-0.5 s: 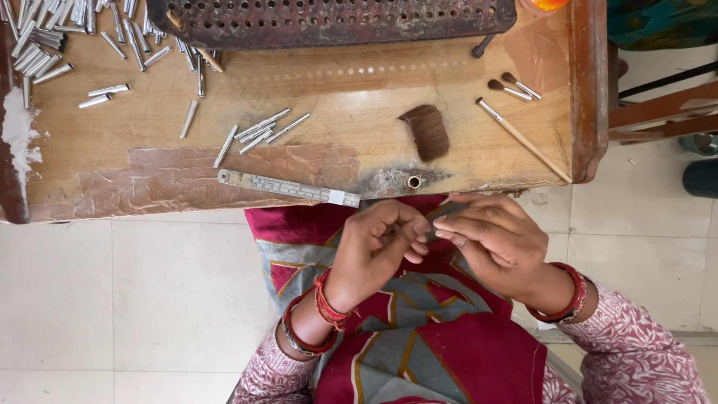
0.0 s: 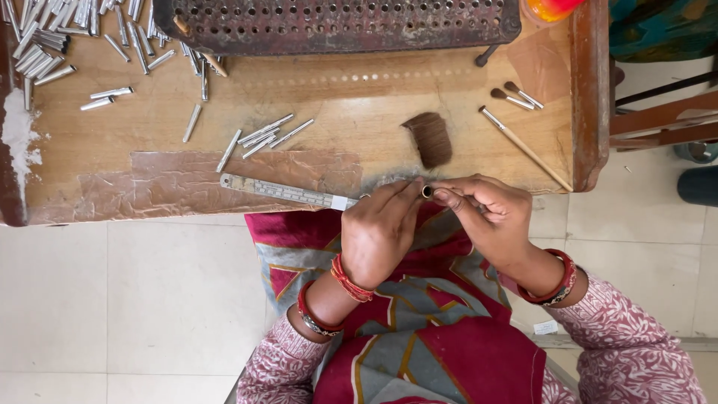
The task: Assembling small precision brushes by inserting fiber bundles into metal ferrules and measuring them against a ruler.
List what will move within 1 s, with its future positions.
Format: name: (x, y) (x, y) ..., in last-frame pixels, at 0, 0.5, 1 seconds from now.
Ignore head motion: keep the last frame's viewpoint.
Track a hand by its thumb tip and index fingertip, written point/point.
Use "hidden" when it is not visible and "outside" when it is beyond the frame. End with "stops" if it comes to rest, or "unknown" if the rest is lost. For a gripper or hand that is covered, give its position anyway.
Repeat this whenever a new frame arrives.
small tuft of brown fibers: (435, 213) (438, 195) (432, 196)
left hand: (416, 201)/(419, 179) (414, 205)/(418, 182) (410, 213)/(402, 158)
right hand: (443, 192)/(440, 183) (435, 210)/(436, 176) (425, 221)/(430, 179)

